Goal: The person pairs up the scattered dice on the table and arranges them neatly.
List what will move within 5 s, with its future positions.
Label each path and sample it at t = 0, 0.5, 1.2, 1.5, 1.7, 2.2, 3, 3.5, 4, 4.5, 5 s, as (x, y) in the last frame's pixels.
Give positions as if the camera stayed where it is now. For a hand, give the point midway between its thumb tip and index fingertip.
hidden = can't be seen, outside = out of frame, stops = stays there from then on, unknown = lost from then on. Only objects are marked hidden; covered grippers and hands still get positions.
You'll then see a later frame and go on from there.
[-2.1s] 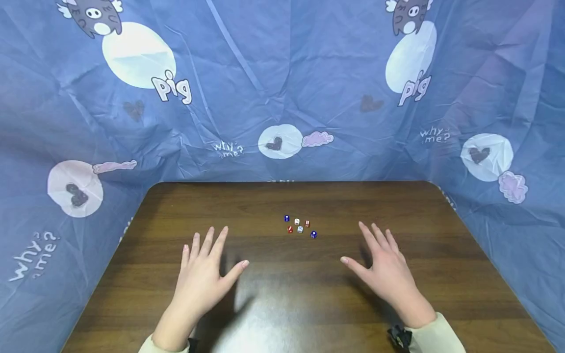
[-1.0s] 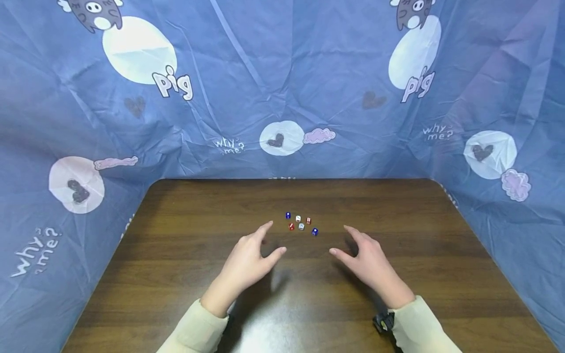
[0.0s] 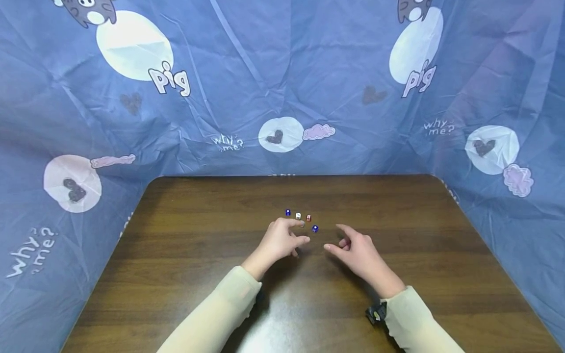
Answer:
blue die: (314, 228) (314, 228) (314, 228) (314, 228) (315, 229) (316, 229) (308, 240) (298, 253) stops
left hand: (304, 228) (310, 226) (311, 225) (311, 226) (312, 227) (313, 227) (306, 239) (296, 251) (294, 254) stops

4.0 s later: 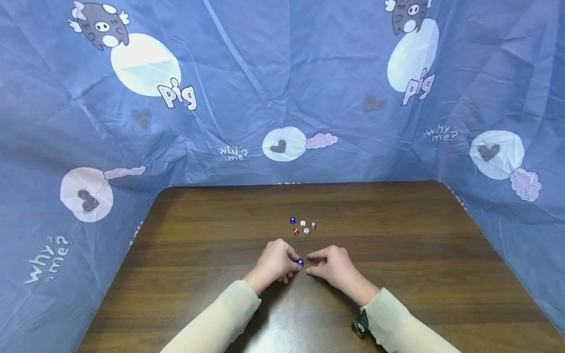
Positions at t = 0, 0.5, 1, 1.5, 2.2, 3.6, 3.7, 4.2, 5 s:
left hand: (298, 262) (298, 262) (298, 263) (298, 264) (298, 264) (286, 218) (287, 219) (289, 219) (290, 222)

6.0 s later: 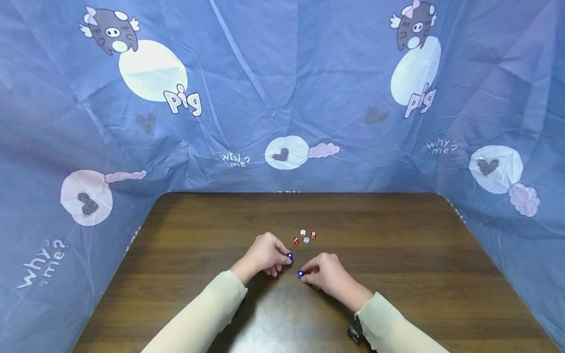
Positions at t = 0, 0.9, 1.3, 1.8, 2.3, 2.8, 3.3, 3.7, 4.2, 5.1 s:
blue die: (290, 256) (295, 273) stops
left hand: (288, 256) (293, 272) (293, 272) (293, 272) (293, 272) (294, 271) (288, 258) (284, 240) (287, 233) (294, 239)

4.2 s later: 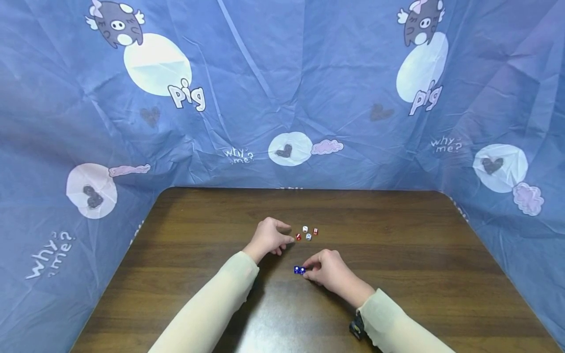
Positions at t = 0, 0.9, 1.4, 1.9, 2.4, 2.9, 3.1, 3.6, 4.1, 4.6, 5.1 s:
red die: (298, 236) (298, 237) (298, 236) (298, 236) (297, 236) (297, 241) (296, 244) (295, 249) (296, 254) stops
left hand: (290, 230) (296, 236) (296, 236) (296, 236) (296, 236) (295, 241) (294, 243) (293, 248) (294, 254) stops

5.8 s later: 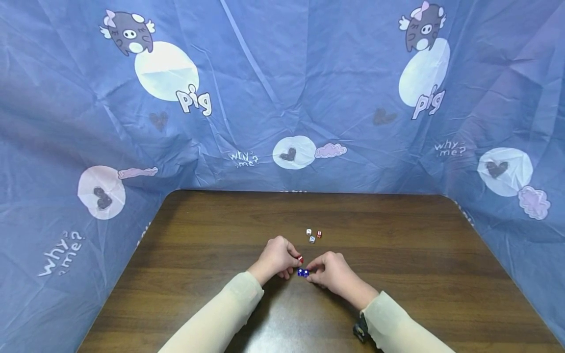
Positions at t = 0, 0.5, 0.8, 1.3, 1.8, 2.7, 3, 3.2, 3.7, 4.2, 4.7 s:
red die: (319, 234) (319, 234) (319, 234) (319, 234) (319, 234) (319, 234) (319, 234) (320, 234) (323, 236) (319, 248) (309, 256)
right hand: (302, 271) (311, 267) (317, 254) (323, 238) (319, 234) (314, 233) (314, 233) (314, 233) (317, 237) (313, 248) (304, 255)

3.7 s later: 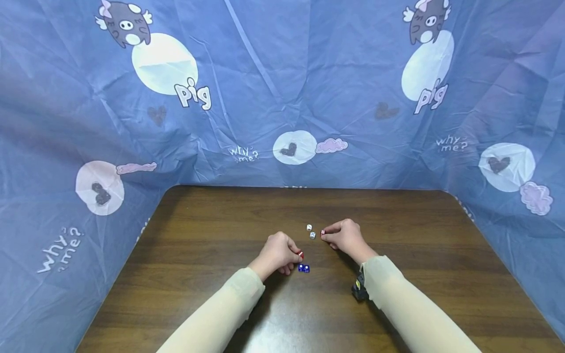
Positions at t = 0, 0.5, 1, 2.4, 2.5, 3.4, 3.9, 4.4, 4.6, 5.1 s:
red die: (323, 232) (320, 244) (309, 252) stops
left hand: (299, 255) (299, 256) (299, 255) (299, 255) (299, 254) (294, 231) (300, 226) (303, 225) stops
right hand: (317, 232) (313, 244) (304, 251) stops

